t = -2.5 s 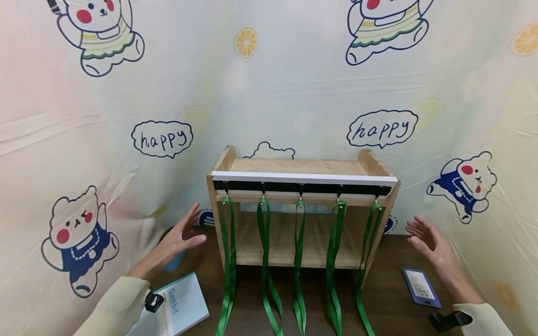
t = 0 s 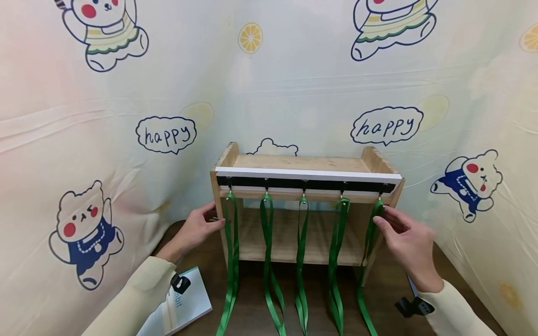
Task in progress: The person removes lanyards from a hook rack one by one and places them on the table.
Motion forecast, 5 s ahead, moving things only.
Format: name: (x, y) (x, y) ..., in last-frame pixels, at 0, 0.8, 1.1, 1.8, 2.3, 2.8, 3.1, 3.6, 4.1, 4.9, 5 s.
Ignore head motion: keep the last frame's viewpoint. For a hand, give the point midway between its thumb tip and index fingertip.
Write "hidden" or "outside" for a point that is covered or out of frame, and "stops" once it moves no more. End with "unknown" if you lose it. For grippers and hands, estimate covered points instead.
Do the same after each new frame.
green lanyard: (364, 264) (362, 264) (362, 264) (364, 265) (366, 266) (367, 268) (370, 271) (380, 281) (380, 288) (380, 311) (379, 316)
right hand: (372, 215) (362, 212) (362, 212) (364, 213) (366, 214) (370, 214) (378, 213) (393, 229) (392, 250) (381, 285) (379, 289)

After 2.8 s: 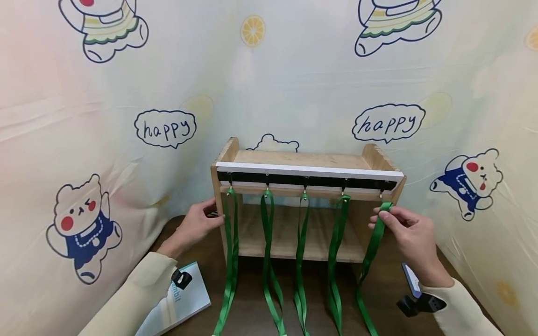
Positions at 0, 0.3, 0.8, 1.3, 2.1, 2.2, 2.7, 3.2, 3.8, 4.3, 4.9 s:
green lanyard: (367, 265) (369, 268) (379, 278) (379, 284) (379, 308) (379, 312) (380, 316) (380, 317) (380, 317) (381, 316) (385, 318)
right hand: (371, 212) (380, 211) (394, 227) (392, 247) (380, 282) (378, 286) (372, 297) (370, 294) (372, 288) (373, 289) (375, 285)

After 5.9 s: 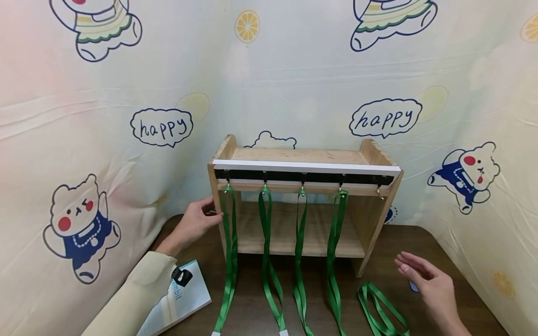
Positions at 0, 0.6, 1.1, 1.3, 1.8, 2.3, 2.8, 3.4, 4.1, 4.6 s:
right hand: (393, 258) (401, 227) (385, 208) (382, 208) (353, 203) (339, 201) (330, 202) (325, 198) (327, 200) (331, 202)

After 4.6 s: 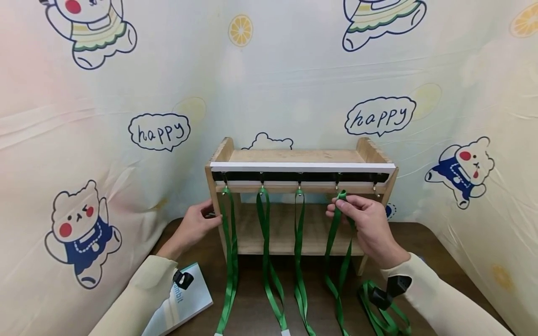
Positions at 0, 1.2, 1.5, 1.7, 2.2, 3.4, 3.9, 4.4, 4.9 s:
green lanyard: (335, 263) (339, 272) (339, 274) (340, 276) (339, 286) (337, 301) (338, 303) (338, 308) (338, 308)
right hand: (327, 201) (346, 221) (347, 230) (347, 233) (349, 253) (332, 271) (330, 267) (329, 265) (330, 261)

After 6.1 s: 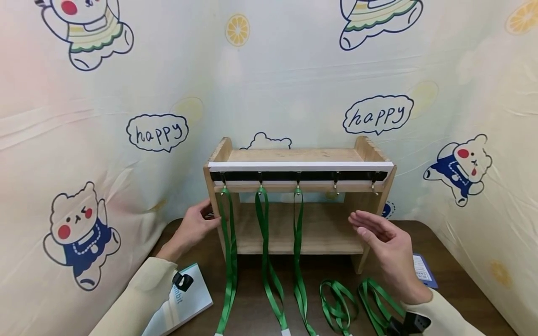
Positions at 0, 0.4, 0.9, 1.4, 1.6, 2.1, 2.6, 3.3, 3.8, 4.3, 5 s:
green lanyard: (297, 261) (297, 261) (297, 261) (297, 261) (297, 261) (296, 261) (297, 262) (295, 262) (299, 264) (302, 276) (315, 292)
right hand: (350, 221) (341, 208) (318, 203) (298, 201) (295, 200) (286, 200) (282, 199) (283, 199) (295, 203) (305, 222) (312, 249)

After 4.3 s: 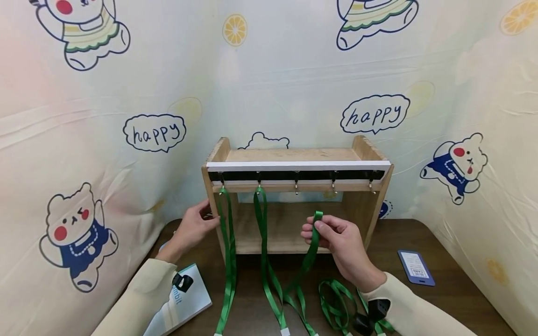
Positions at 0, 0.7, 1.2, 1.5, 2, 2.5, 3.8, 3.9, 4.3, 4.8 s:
green lanyard: (301, 275) (314, 291) (307, 304) (305, 305) stops
right hand: (303, 221) (310, 248) (301, 263) (297, 263) (292, 267) (293, 269) (295, 261) (296, 259) (302, 251) (317, 233)

